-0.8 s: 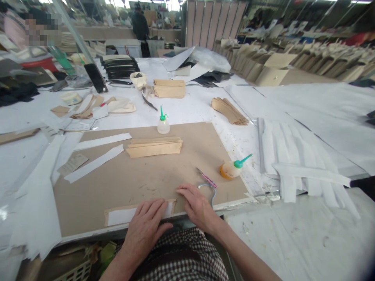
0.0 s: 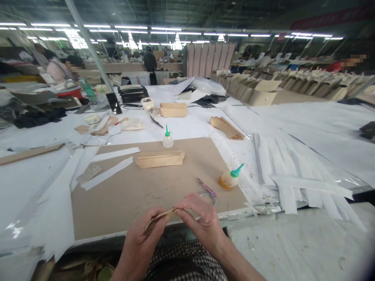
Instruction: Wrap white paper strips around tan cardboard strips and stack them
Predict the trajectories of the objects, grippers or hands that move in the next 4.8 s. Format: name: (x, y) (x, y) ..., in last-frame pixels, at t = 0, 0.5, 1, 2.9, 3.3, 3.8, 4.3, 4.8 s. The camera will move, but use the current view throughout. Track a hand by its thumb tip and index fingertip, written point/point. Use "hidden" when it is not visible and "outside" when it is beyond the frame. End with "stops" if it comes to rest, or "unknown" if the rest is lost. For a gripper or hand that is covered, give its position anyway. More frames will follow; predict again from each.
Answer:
tan cardboard strip lined with white paper: (158, 219) (157, 226) (144, 223) (158, 171) (155, 179) (158, 180) (159, 182) (163, 188)
left hand: (165, 219)/(167, 215) (164, 221)/(168, 224) (143, 206)/(146, 209) (133, 182)/(129, 179) (156, 175)/(157, 178) (157, 182)/(159, 181) (159, 183)/(161, 182) (161, 181)/(161, 189)
right hand: (177, 210)/(174, 210) (169, 215)/(172, 224) (156, 205)/(151, 199) (173, 161)/(172, 162) (161, 172)/(162, 164) (166, 174)/(162, 172) (168, 177)/(165, 181) (168, 176)/(168, 182)

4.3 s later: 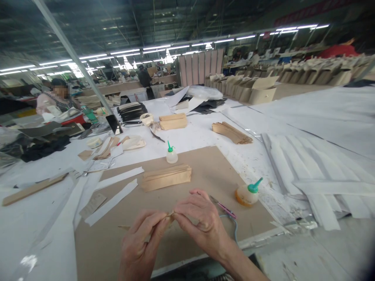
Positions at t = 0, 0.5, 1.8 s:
tan cardboard strip lined with white paper: (166, 221) (171, 228) (167, 181)
left hand: (166, 220)/(168, 218) (169, 217)/(169, 226) (146, 183)/(147, 180)
right hand: (176, 212)/(173, 218) (176, 211)/(177, 219) (185, 169)/(188, 174)

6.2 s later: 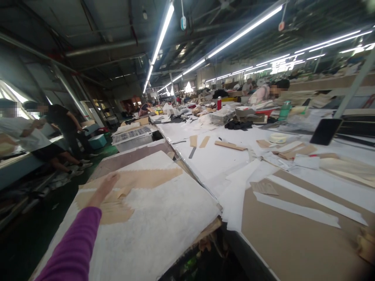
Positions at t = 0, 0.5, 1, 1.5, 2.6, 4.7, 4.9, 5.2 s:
tan cardboard strip: (108, 197) (122, 195) (149, 208) (222, 244) outside outside stops
white paper strip: (313, 197) (313, 197) (313, 197) (313, 197) (313, 197) (323, 175) (341, 200) (286, 254)
white paper strip: hidden hidden hidden hidden hidden hidden (340, 202) (280, 255)
left hand: (121, 174)/(120, 173) (135, 182)/(132, 181) unknown

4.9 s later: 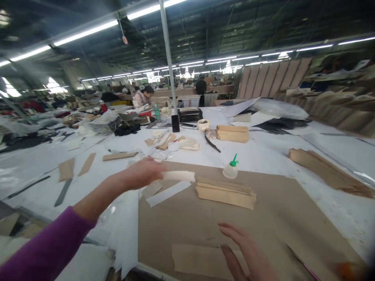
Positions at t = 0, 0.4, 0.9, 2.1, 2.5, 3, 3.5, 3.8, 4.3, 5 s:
white paper strip: (173, 176) (143, 275) (151, 230) (152, 228) (154, 231) (104, 243) outside outside outside (211, 270)
white paper strip: (173, 177) (146, 275) (152, 232) (154, 230) (156, 235) (151, 228) stops
left hand: (159, 176)/(162, 178) (142, 228)/(143, 241) (148, 233)/(151, 227) (148, 225)/(147, 229) (147, 225)/(143, 230) (76, 209)/(84, 217) outside outside outside/(184, 273) (192, 265)/(181, 256)
right hand: (225, 249)/(219, 230) (142, 252)/(140, 241) (157, 245)/(150, 238) (171, 242)/(164, 242) (160, 219)/(155, 215) (153, 213)/(147, 209) outside/(195, 275) outside outside (256, 275)/(253, 268)

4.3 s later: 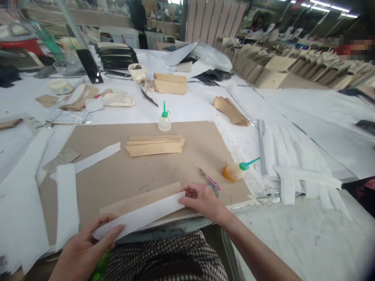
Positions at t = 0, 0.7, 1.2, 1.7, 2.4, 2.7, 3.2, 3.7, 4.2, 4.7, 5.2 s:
white paper strip: (142, 216) (139, 208) (140, 207) (144, 203) stops
left hand: (122, 224)/(115, 222) (122, 212)/(114, 210) (122, 213)/(115, 211) (107, 208)/(107, 208) (108, 210)/(107, 206) (109, 210)/(106, 207) (107, 224)/(120, 211) (102, 221)/(113, 215) (131, 229)/(132, 208) (136, 232)/(133, 210) (136, 231)/(133, 208)
right hand: (180, 200)/(179, 196) (177, 194)/(175, 190) (176, 193)/(174, 190) (174, 191)/(174, 188) (172, 192)/(174, 187) (173, 191)/(174, 185) (178, 192)/(169, 194) (173, 190)/(170, 187) (125, 244)/(123, 214) (140, 238)/(143, 206) (170, 215)/(176, 185)

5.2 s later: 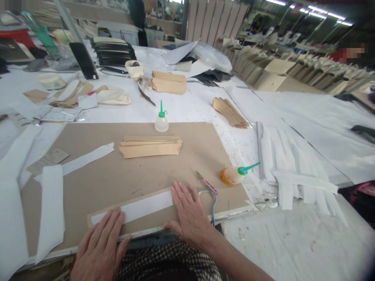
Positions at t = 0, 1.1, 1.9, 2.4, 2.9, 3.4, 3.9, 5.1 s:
left hand: (127, 239)/(125, 215) (89, 228)/(89, 226) (64, 232)/(66, 224) (155, 217)/(159, 209) (164, 209)/(169, 210) (171, 209)/(172, 204) (169, 211)/(173, 201) (169, 217)/(172, 203)
right hand: (164, 222)/(172, 189) (150, 217)/(141, 214) (164, 213)/(155, 206) (187, 206)/(176, 204) (191, 208)/(179, 201) (186, 204)/(175, 199) (187, 201)/(173, 200) (181, 201)/(172, 198)

